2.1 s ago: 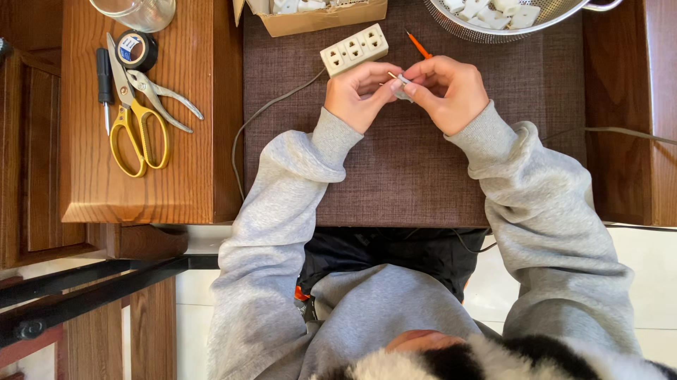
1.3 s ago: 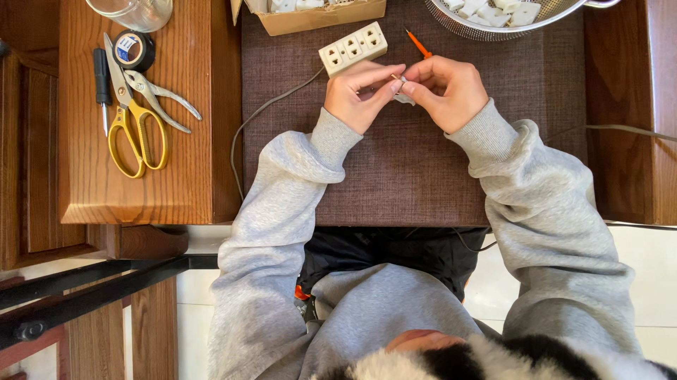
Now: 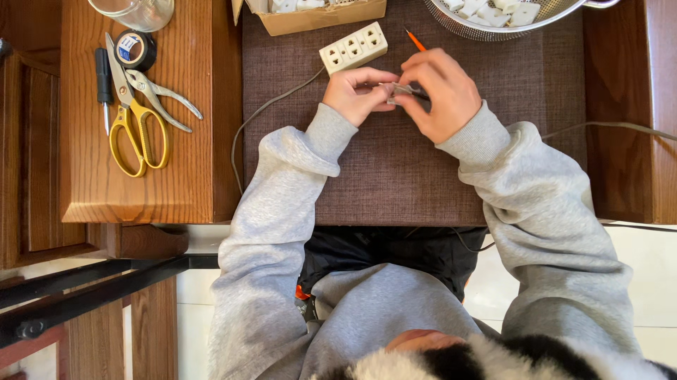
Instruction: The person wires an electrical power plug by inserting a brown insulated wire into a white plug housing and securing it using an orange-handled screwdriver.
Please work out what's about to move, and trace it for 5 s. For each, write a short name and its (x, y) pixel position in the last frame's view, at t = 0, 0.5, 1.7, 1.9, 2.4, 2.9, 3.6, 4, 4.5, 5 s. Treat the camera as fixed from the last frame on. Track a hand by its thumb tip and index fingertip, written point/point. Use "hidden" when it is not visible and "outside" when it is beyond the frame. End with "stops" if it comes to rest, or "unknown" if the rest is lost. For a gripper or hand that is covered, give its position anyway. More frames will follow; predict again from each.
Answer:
white plug housing half (base): (394, 93) (394, 92) (391, 87) (390, 83) (388, 85) (400, 79) (401, 79) (407, 88) (404, 83) (401, 92)
left hand: (393, 86)/(398, 82) (391, 82)/(396, 79) (390, 78)/(394, 74) (387, 75)/(391, 72) (386, 74)/(394, 70) (403, 86)/(397, 72) (403, 86)/(402, 72) (407, 94)/(408, 82) (404, 91)/(403, 66) (402, 92)/(405, 74)
right hand: (398, 92)/(407, 85) (394, 96)/(396, 91) (400, 84)/(401, 94) (400, 81)/(396, 88) (394, 92)/(393, 85) (415, 79)/(407, 75) (414, 75)/(412, 64) (421, 73)/(414, 79) (408, 84)/(412, 75) (407, 89)/(410, 84)

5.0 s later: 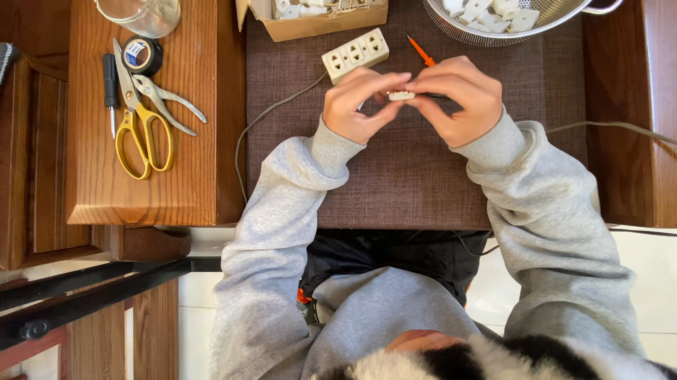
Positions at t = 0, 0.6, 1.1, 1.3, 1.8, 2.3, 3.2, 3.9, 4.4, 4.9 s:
white plug housing half (base): (401, 95) (399, 99) (404, 97) (406, 93) (403, 101) (402, 102) (408, 114) (405, 95) (404, 91) (391, 75)
brown insulated wire with brass prongs: (592, 123) (595, 122) (595, 119) (593, 117) (591, 117) (590, 119) (601, 121) (594, 122) (590, 124) (551, 132)
left hand: (402, 95)/(405, 78) (399, 98)/(409, 92) (396, 96)/(404, 96) (398, 105)/(401, 98) (393, 109)/(395, 109) (390, 107)/(390, 110) (393, 119)/(392, 118) (393, 94)/(395, 91) (397, 96)/(395, 86) (383, 77)/(382, 70)
right hand: (407, 92)/(410, 87) (407, 95)/(412, 89) (412, 87)/(415, 88) (413, 89)/(415, 88) (415, 102)/(409, 101) (407, 104)/(413, 99) (424, 111)/(419, 108) (402, 109)/(414, 88) (413, 85)/(415, 85) (369, 125)/(372, 121)

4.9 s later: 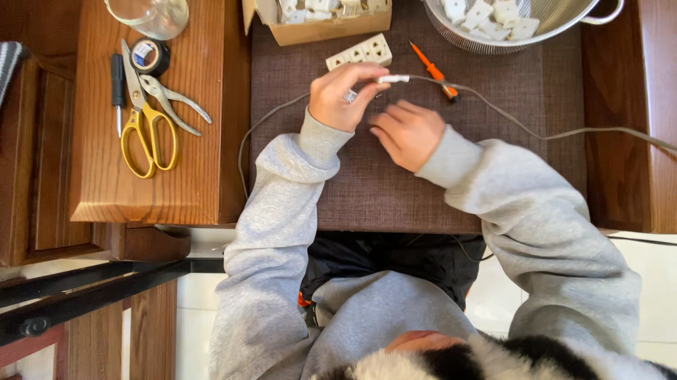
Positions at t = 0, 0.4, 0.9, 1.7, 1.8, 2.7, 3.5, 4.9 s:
white plug housing half (base): (394, 79) (393, 80) (394, 79) (400, 93) (402, 99) (395, 96) (393, 94) (391, 91)
white plug housing half (cover): (349, 96) hidden hidden (418, 93) (411, 86) (401, 90) stops
brown insulated wire with brass prongs: (550, 137) (552, 136) (551, 138) (587, 132) (587, 131) (582, 130) (579, 130) (576, 129)
left hand: (386, 81)/(385, 74) (382, 79)/(386, 74) (382, 79)/(386, 75) (393, 97)/(392, 91) (395, 102)/(398, 96) (391, 92)/(391, 91) (395, 92)/(393, 91) (394, 95)/(382, 63)
right hand: (372, 127)/(374, 124) (359, 109)/(360, 108) (370, 127)/(373, 136) (419, 97)/(419, 85) (416, 90)/(411, 80) (408, 92)/(404, 87) (404, 92)/(400, 86) (402, 96)/(403, 86)

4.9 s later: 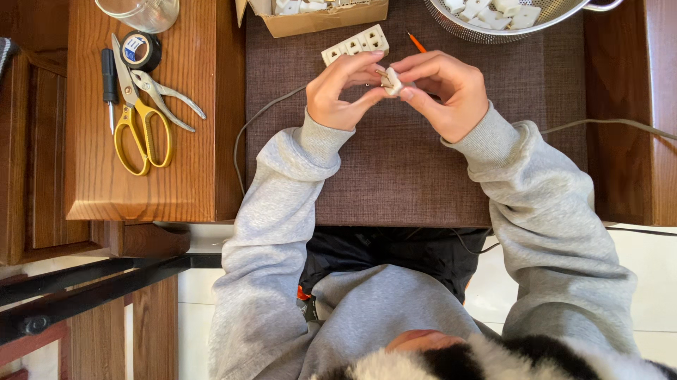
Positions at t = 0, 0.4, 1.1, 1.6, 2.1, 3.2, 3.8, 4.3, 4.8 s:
white plug housing half (base): (389, 84) (391, 82) (389, 76) (394, 81) (398, 97) (384, 74) (398, 90) (401, 100) (408, 102)
white plug housing half (cover): (395, 81) (396, 79) (394, 75) (399, 77) (398, 91) (385, 70) (399, 83) (402, 94) (414, 103)
brown insulated wire with brass prongs: (580, 122) (581, 123) (577, 125) (575, 124) (583, 124) (586, 130) (591, 131) (591, 126) (600, 133)
left hand: (393, 89)/(380, 56) (394, 89)/(381, 55) (397, 92)/(380, 56) (396, 91)/(381, 48) (400, 103)/(392, 83) (376, 74)/(379, 59) (401, 95)/(400, 74) (405, 101)/(400, 86) (400, 113)/(409, 81)
right hand: (401, 90)/(401, 80) (403, 88)/(405, 78) (405, 86)/(402, 81) (391, 92)/(414, 63) (404, 95)/(408, 92) (410, 90)/(411, 84) (401, 93)/(401, 76) (409, 93)/(402, 88) (416, 113)/(403, 127)

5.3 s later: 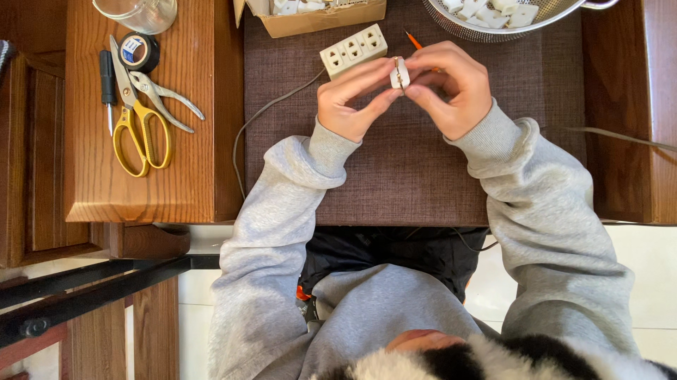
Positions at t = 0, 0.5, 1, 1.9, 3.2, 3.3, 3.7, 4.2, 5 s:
white plug housing half (base): (396, 76) (398, 72) (399, 77) (397, 83) (399, 77) (395, 75) (393, 81) (387, 78) (368, 54)
white plug housing half (cover): (404, 74) (404, 71) (402, 83) (398, 90) (403, 81) (399, 75) (401, 82) (451, 66) (457, 77)
brown insulated wire with brass prongs: (592, 130) (593, 131) (595, 130) (590, 125) (594, 120) (592, 122) (594, 122) (593, 123) (562, 128)
left hand: (399, 92)/(394, 66) (396, 85)/(398, 65) (394, 87)/(394, 51) (396, 92)/(396, 75) (404, 90)/(401, 63) (398, 86)/(396, 53) (386, 73)/(397, 68) (377, 68)/(385, 83) (369, 61)/(361, 37)
right hand: (406, 85)/(408, 64) (403, 84)/(409, 66) (399, 87)/(408, 60) (407, 84)/(408, 69) (401, 83)/(406, 65) (403, 81)/(407, 57) (394, 94)/(401, 72) (444, 74)/(462, 54) (402, 93)/(406, 85)

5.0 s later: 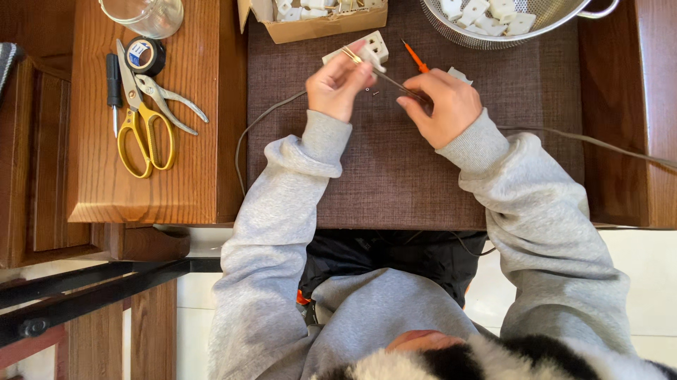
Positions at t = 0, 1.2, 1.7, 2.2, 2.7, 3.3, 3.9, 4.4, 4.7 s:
white plug housing half (base): (370, 60) (371, 57) (255, 19) (361, 58) (395, 52) (388, 65) (401, 55) (375, 69) (389, 67)
brown insulated wire with brass prongs: (561, 133) (561, 130) (545, 123) (407, 158) (413, 160) (414, 168) (420, 156) (411, 155) (418, 158)
left hand: (371, 67)/(364, 43) (369, 68)/(367, 35) (258, 27)/(235, 4) (360, 62)/(362, 30) (367, 67)/(372, 50) (382, 83)/(378, 82) (365, 69)/(368, 53) (370, 75)/(373, 56) (372, 77)/(377, 63)
right hand: (403, 98)/(408, 90) (381, 67)/(384, 72) (372, 89)/(368, 97) (387, 65)/(379, 53) (401, 55)/(403, 54) (389, 63)/(388, 57) (403, 53)/(405, 41) (378, 78)/(379, 71) (381, 73)/(390, 53)

